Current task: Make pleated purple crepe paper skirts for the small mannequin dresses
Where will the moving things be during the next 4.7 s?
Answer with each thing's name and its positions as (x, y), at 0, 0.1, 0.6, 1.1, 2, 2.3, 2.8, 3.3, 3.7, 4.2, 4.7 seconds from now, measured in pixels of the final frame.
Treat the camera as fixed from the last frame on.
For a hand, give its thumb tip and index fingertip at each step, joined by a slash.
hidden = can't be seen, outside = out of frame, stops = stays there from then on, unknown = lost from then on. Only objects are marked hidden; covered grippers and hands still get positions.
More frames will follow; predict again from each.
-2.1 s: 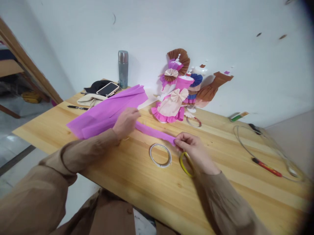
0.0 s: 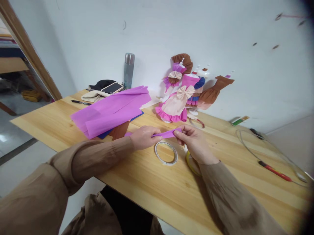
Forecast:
narrow purple crepe paper strip: (165, 134) (165, 134) (167, 132) (169, 129) (179, 125) (178, 123) (171, 121) (170, 121) (170, 122) (169, 125) (171, 129)
left hand: (162, 137)/(155, 141) (163, 137)/(154, 142) (161, 135)/(158, 138) (156, 131)/(151, 136) (159, 131)/(155, 135) (156, 123)/(152, 128) (147, 114)/(146, 118) (145, 113)/(144, 117) (146, 116)/(145, 119) (145, 121)/(146, 120) (151, 127)/(149, 127)
right hand: (172, 130)/(177, 135) (171, 130)/(175, 135) (175, 127)/(177, 133) (181, 122)/(183, 130) (208, 114)/(208, 120) (206, 114)/(208, 122) (193, 124)/(197, 127) (195, 126)/(198, 127) (194, 127)/(199, 127) (192, 129)/(196, 127) (190, 128)/(192, 127)

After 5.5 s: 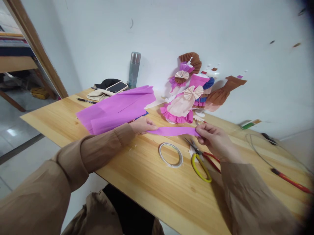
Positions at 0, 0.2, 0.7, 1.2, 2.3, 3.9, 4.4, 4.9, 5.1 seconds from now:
narrow purple crepe paper strip: (174, 131) (175, 129) (165, 137) (165, 141) (177, 130) (164, 124) stops
large purple crepe paper sheet: (116, 110) (116, 110) (116, 110) (116, 110) hidden (119, 117) (115, 121) (114, 117) (124, 121)
scissors with red and yellow handles: (200, 154) (200, 154) (200, 154) (200, 154) (200, 154) (202, 157) (193, 157) (182, 157) (162, 162)
left hand: (160, 129)/(155, 132) (157, 126)/(156, 128) (163, 132)/(162, 133) (166, 140)/(164, 137) unknown
right hand: (193, 129)/(198, 132) (194, 129)/(198, 133) (170, 137)/(174, 139) (164, 145)/(160, 139) (176, 128)/(180, 134) (211, 163)/(206, 157) unknown

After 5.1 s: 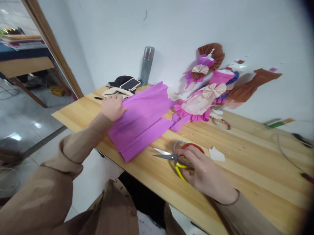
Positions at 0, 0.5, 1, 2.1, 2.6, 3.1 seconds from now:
large purple crepe paper sheet: (141, 119) (139, 116) (137, 112) (135, 108) stops
scissors with red and yellow handles: (178, 159) (186, 148) (196, 152) (157, 143) stops
left hand: (127, 108)/(122, 101) (133, 119)/(131, 102) (134, 134)/(135, 124) (141, 135)/(143, 135) (145, 137)/(145, 136) (144, 135)/(143, 136)
right hand: (186, 165)/(175, 153) (192, 152)/(181, 139) (190, 156)/(186, 147) (151, 135)/(150, 150) (147, 140)/(156, 152) (151, 139)/(154, 154)

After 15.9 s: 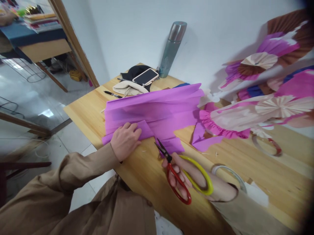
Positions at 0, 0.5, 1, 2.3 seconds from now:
scissors with red and yellow handles: (173, 163) (164, 153) (165, 153) (208, 155)
left hand: (139, 141)/(139, 133) (138, 137)/(138, 137) (138, 137)/(138, 137) (169, 166)/(162, 154)
right hand: (170, 151)/(164, 166) (157, 142)/(155, 155) (159, 144)/(156, 156) (196, 159)/(193, 157)

